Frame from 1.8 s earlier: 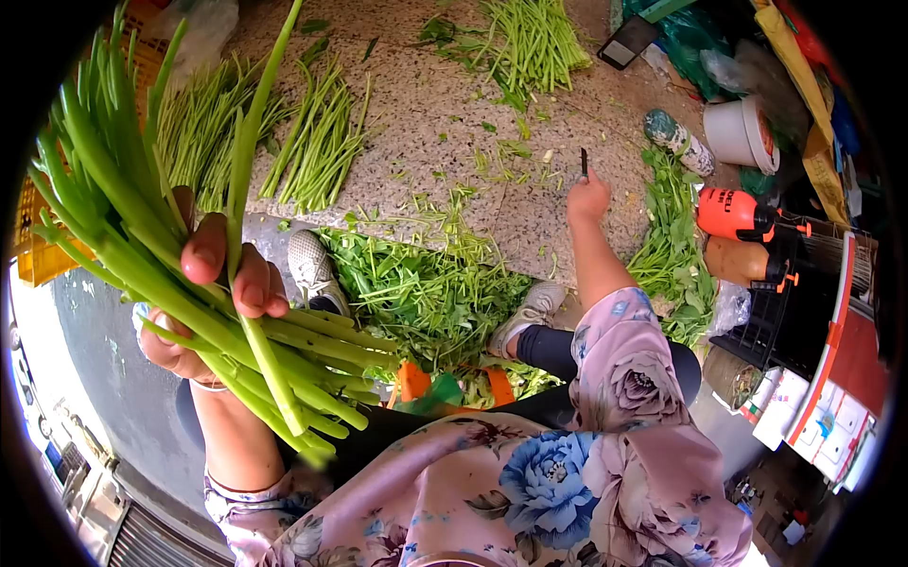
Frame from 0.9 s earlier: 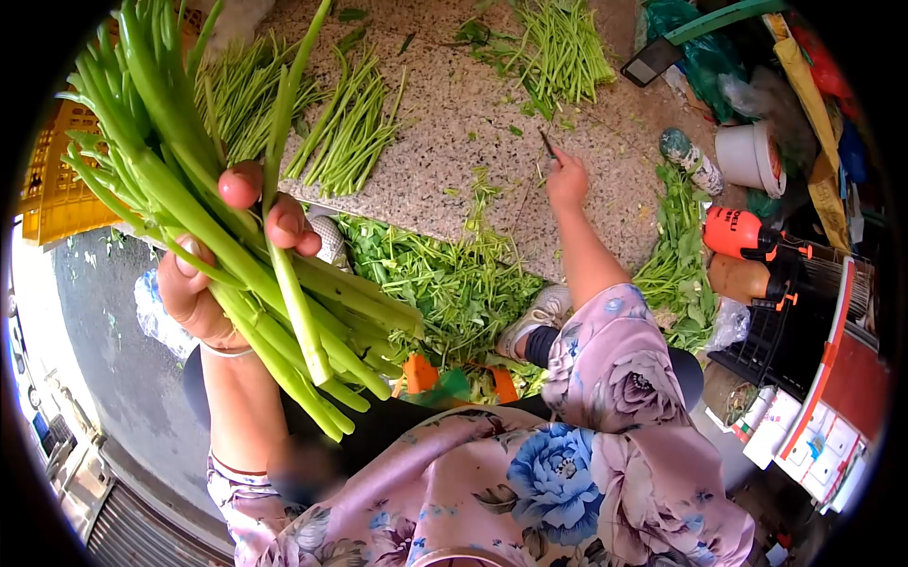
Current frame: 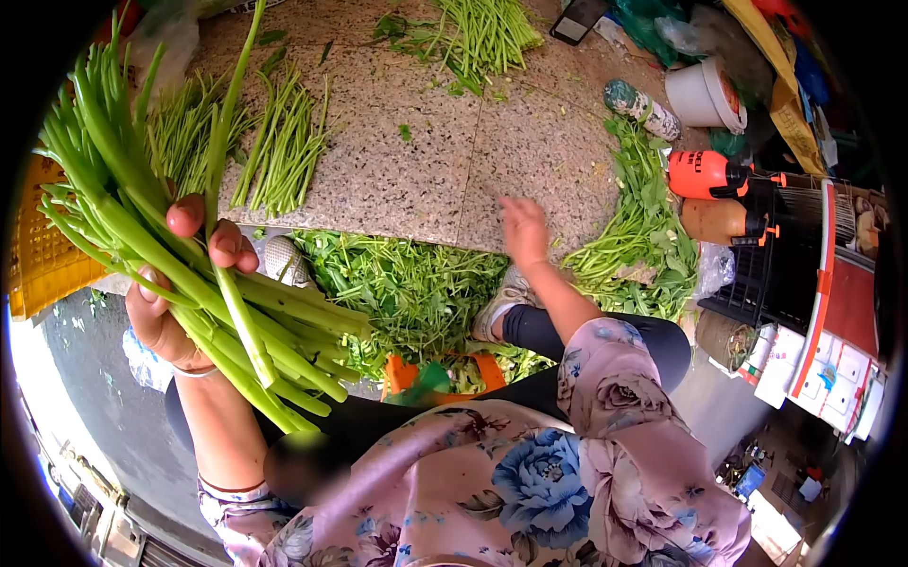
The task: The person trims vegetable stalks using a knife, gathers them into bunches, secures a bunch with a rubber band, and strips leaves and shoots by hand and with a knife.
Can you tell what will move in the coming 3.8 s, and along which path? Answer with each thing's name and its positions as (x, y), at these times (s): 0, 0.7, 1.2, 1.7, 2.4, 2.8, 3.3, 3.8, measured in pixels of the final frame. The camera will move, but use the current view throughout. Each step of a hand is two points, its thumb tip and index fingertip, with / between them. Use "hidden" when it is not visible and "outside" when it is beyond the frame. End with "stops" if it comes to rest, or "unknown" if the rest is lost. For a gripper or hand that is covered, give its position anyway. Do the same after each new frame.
bunch of thick green stalks: (184, 255) (141, 257) (184, 250) (342, 228) (398, 219) (521, 172) (469, 158) (498, 171)
small green-handled knife: hidden hidden (496, 178) (550, 128) stops
left hand: (152, 295)/(171, 187) (124, 307)/(133, 181) (166, 255)/(210, 181) (350, 210)/(387, 179) (446, 261)/(428, 203) (509, 237)/(501, 161) (459, 180)/(438, 129) (465, 170)/(458, 144)
right hand: (508, 214)/(501, 203) (434, 126)/(429, 118) (481, 183)/(483, 168) (430, 271)/(421, 229) (419, 327)/(415, 270) (449, 215)/(451, 180) (445, 177)/(443, 160) (452, 182)/(453, 164)

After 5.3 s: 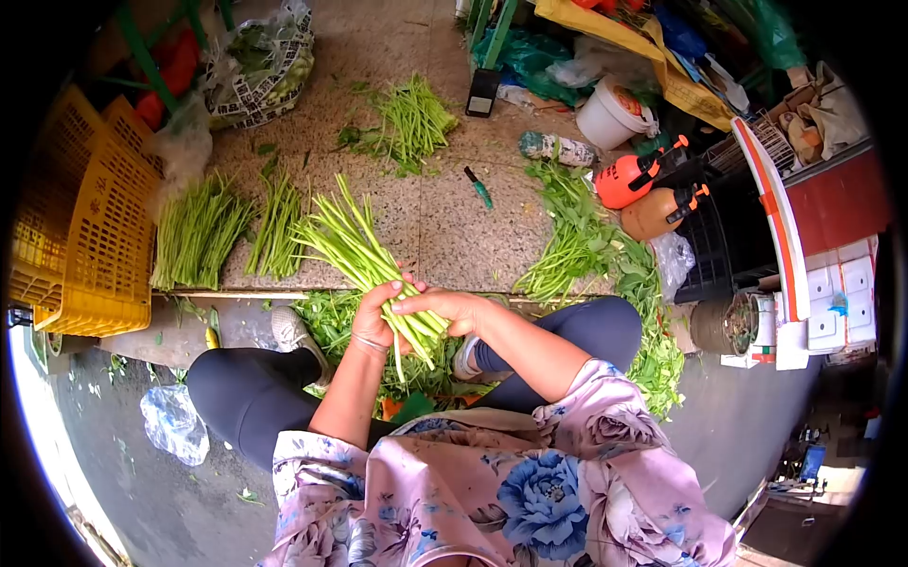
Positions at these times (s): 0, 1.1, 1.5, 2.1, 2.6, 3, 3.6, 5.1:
bunch of thick green stalks: (372, 272) (340, 262) (347, 261) (347, 263) (329, 235) (362, 236) (381, 242) (398, 263)
left hand: (398, 284)/(402, 265) (369, 255)/(356, 242) (380, 257)/(368, 245) (377, 257)/(369, 242) (387, 256)/(374, 236) (400, 255)/(391, 231) (407, 239)/(386, 215) (464, 321)/(455, 304)
right hand: (397, 294)/(393, 306) (439, 264)/(444, 252) (443, 264)/(434, 250) (429, 267)/(434, 248) (394, 301)/(404, 229) (375, 275)/(376, 240) (382, 240)/(383, 233) (467, 272)/(465, 251)

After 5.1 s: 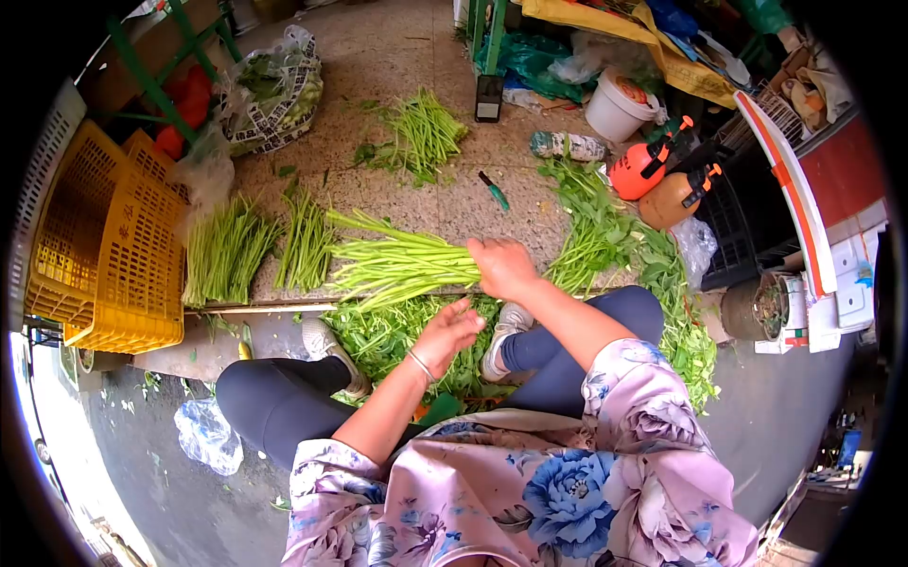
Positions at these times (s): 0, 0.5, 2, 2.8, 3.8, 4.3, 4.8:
bunch of thick green stalks: (414, 265) (433, 337) (406, 291) (373, 205) (371, 195) (364, 215) (378, 236)
small green-handled knife: (494, 190) (494, 190) (494, 190) (494, 190) (494, 190) (494, 187) (489, 214)
left hand: (480, 316)/(473, 301) (463, 330)/(463, 295) (432, 297)/(433, 267) (390, 203)/(380, 186) (386, 194)/(364, 190) (378, 219)/(367, 206) (399, 238)/(395, 229)
right hand: (482, 270)/(478, 249) (462, 283)/(462, 278) (474, 272)/(490, 206) (539, 195)/(537, 169) (497, 141)/(485, 118) (490, 185)/(498, 176) (481, 215)/(486, 215)

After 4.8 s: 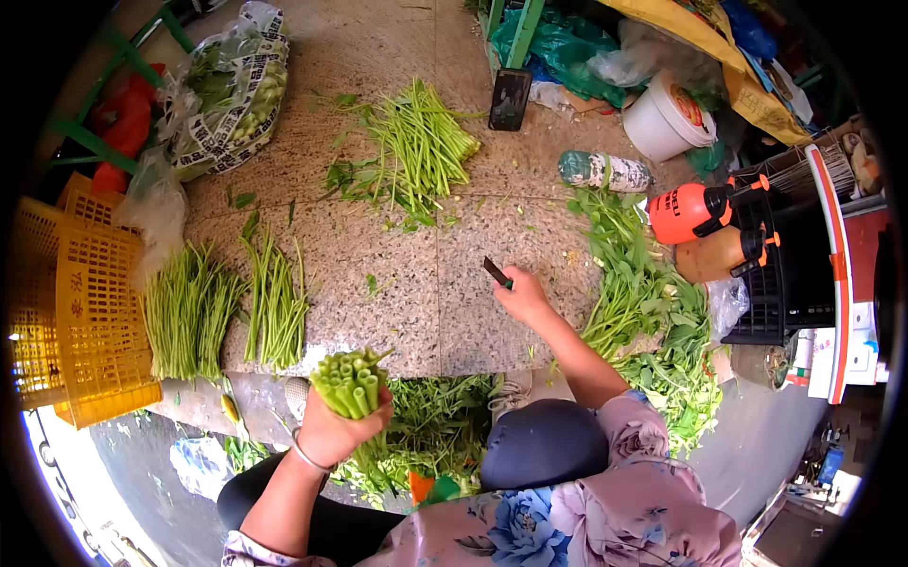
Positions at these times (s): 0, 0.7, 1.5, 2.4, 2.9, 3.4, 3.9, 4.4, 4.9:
bunch of thick green stalks: (357, 411) (331, 464) (372, 500) (366, 418) (387, 406) (388, 432) (365, 419) (356, 424) (358, 430)
small green-handled knife: (505, 281) (422, 486) (412, 499) (455, 423) (434, 426) (450, 412) (468, 416) (417, 425) (441, 417)
left hand: (388, 413)/(380, 396) (365, 477)/(360, 447) (401, 529)/(411, 499) (394, 411)/(383, 377) (429, 412)/(410, 373) (427, 435)/(429, 405) (402, 420)/(398, 385) (410, 406)/(388, 370) (412, 418)/(402, 385)
right hand: (495, 286)/(500, 283) (406, 514)/(382, 431) (411, 513)/(378, 473) (438, 441)/(429, 385) (410, 437)/(402, 375) (441, 423)/(425, 391) (459, 422)/(441, 389) (398, 441)/(401, 368) (430, 425)/(412, 389)

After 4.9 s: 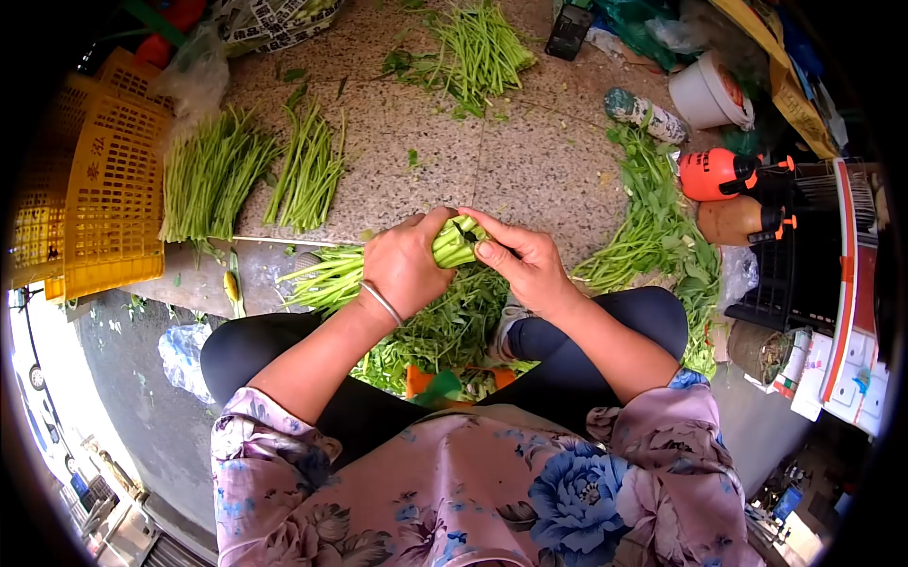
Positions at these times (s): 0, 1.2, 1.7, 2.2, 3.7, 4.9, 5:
bunch of thick green stalks: (390, 262) (394, 266) (402, 243) (410, 244) (406, 221) (312, 164) (316, 164)
small green-handled knife: (490, 244) (554, 197) stops
left hand: (450, 259)/(449, 216) (434, 281)/(442, 245) (450, 302)/(465, 303) (449, 304)/(470, 294) (430, 316)/(463, 316) (282, 156)/(293, 175) (296, 158)/(293, 183)
right hand: (478, 248)/(465, 211) (505, 234)/(519, 228) (458, 255)/(452, 248) (472, 265)/(462, 255) (448, 189)/(396, 192) (297, 175)/(313, 162) (300, 182)/(316, 168)

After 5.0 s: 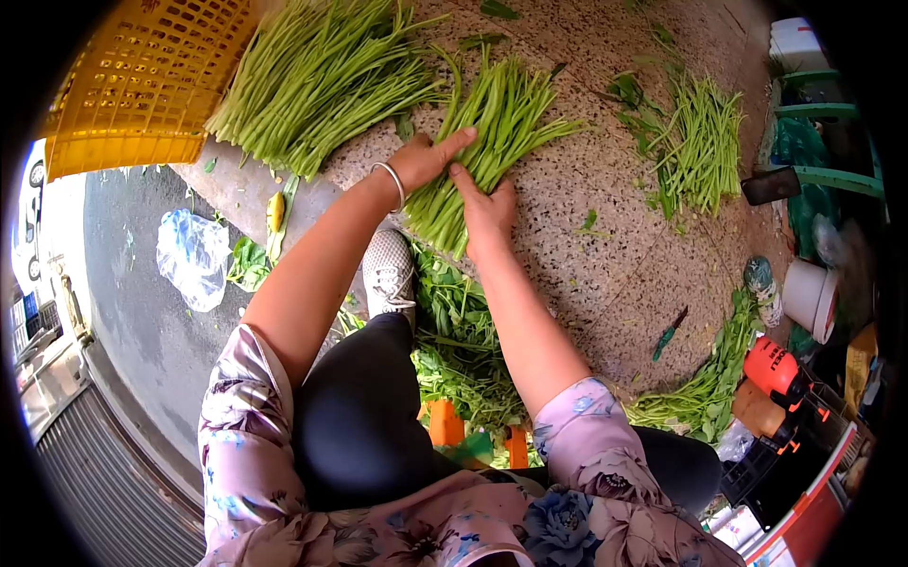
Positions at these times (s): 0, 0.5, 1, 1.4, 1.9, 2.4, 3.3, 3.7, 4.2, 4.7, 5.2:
bunch of thick green stalks: (482, 153) (484, 137) (448, 215) (451, 199) (454, 98) (574, 431) (453, 529) (456, 521) (453, 555) (459, 564) (451, 560)
left hand: (467, 133)/(428, 146) (494, 202)/(482, 152) (463, 167)/(478, 145) (478, 194)/(482, 160) (539, 178)/(544, 147) (638, 490)/(676, 410) outside/(539, 527) (432, 535)/(412, 491) (493, 535)/outside (482, 547)/(536, 564) (480, 543)/(534, 557)
right hand: (456, 170)/(479, 159) (444, 207)/(473, 162) (457, 190)/(474, 151) (452, 178)/(474, 146) (489, 197)/(540, 132) (540, 535)/(697, 363) (533, 532)/(571, 523) (537, 522)/(539, 521) (511, 542)/(533, 541) outside/(699, 559) outside/(642, 523)

